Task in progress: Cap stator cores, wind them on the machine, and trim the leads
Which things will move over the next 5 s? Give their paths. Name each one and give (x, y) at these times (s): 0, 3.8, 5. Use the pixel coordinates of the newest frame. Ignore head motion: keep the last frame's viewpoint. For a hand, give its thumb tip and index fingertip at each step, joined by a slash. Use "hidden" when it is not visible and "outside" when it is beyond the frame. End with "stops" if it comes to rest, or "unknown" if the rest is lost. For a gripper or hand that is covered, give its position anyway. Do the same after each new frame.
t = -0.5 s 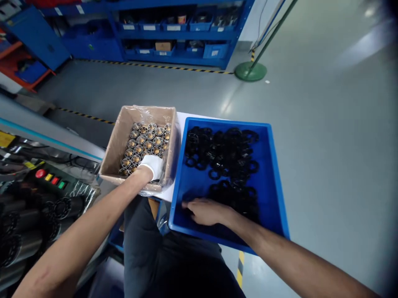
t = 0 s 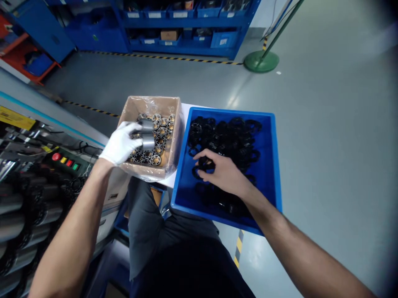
steel stator core: (146, 126) hidden outside
bunch of black plastic end caps: (204, 168) (198, 210) outside
right hand: (195, 172)/(193, 164) (185, 221)/(180, 216) outside

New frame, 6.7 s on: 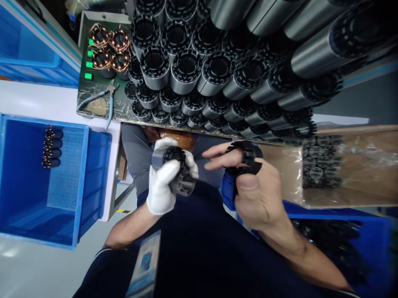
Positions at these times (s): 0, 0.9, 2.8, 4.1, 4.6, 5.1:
steel stator core: (168, 159) (173, 168) outside outside stops
steel stator core: (183, 183) (179, 201) outside stops
bunch of black plastic end caps: (243, 158) (195, 204) hidden hidden hidden hidden
blue-handled cutting pliers: (105, 98) (105, 98) (105, 98) (105, 98) (80, 95) (258, 162)
left hand: (182, 156)/(173, 146) (166, 147)/(183, 152) (191, 18)/outside unknown
right hand: (236, 180)/(202, 167) (187, 218)/(205, 208) (370, 160)/(364, 132) unknown

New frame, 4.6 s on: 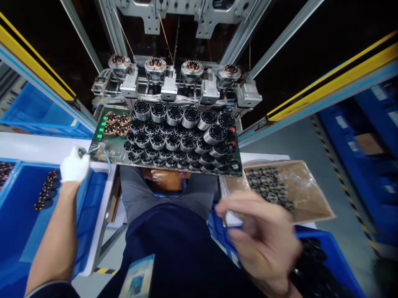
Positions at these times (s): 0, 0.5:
blue-handled cutting pliers: (99, 151) (194, 190)
left hand: (92, 155)/(85, 157) (172, 212)/(171, 194)
right hand: (223, 223)/(219, 206) (176, 194)/(181, 166)

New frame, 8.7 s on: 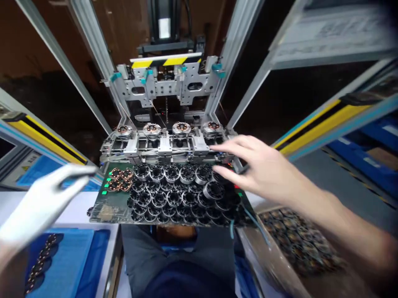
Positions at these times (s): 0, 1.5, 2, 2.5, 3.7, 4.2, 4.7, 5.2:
copper-wound stator: (124, 130) hidden (110, 204) (111, 196) stops
copper-wound stator: (152, 128) (114, 171) (117, 201) (122, 196) stops
copper-wound stator: (182, 127) (182, 127) (182, 127) (182, 127) (186, 126) (147, 167) (102, 215) (101, 212)
copper-wound stator: (212, 127) (212, 127) (212, 127) (212, 127) hidden (204, 117) (106, 221) (108, 216)
right hand: (211, 164)/(207, 149) (115, 179)/(122, 176) (113, 211)/(112, 201) (221, 130)/(223, 130) unknown

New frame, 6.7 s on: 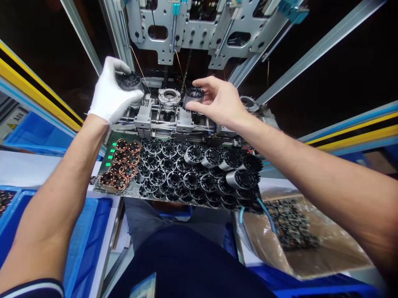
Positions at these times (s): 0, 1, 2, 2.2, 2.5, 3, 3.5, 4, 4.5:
steel stator core: (129, 83) (186, 172) (182, 177) (179, 160) (133, 65) (127, 83) (130, 83) (130, 83) hidden
steel stator core: (193, 97) (242, 170) (232, 181) (221, 160) (179, 69) (169, 87) (168, 88) (168, 95) (166, 97)
left hand: (141, 96)/(131, 69) (207, 210)/(174, 140) (194, 197)/(176, 193) (188, 177)/(175, 159) (138, 81)/(141, 47) (128, 94)/(132, 77) (128, 96)/(135, 82) (129, 97)/(135, 82) unknown
right hand: (186, 107)/(190, 86) (239, 202)/(253, 140) (232, 210)/(228, 158) (226, 181)/(220, 141) (178, 84)/(174, 58) (164, 94)/(165, 86) (169, 99)/(162, 88) (167, 106)/(161, 93) (166, 110)/(163, 93)

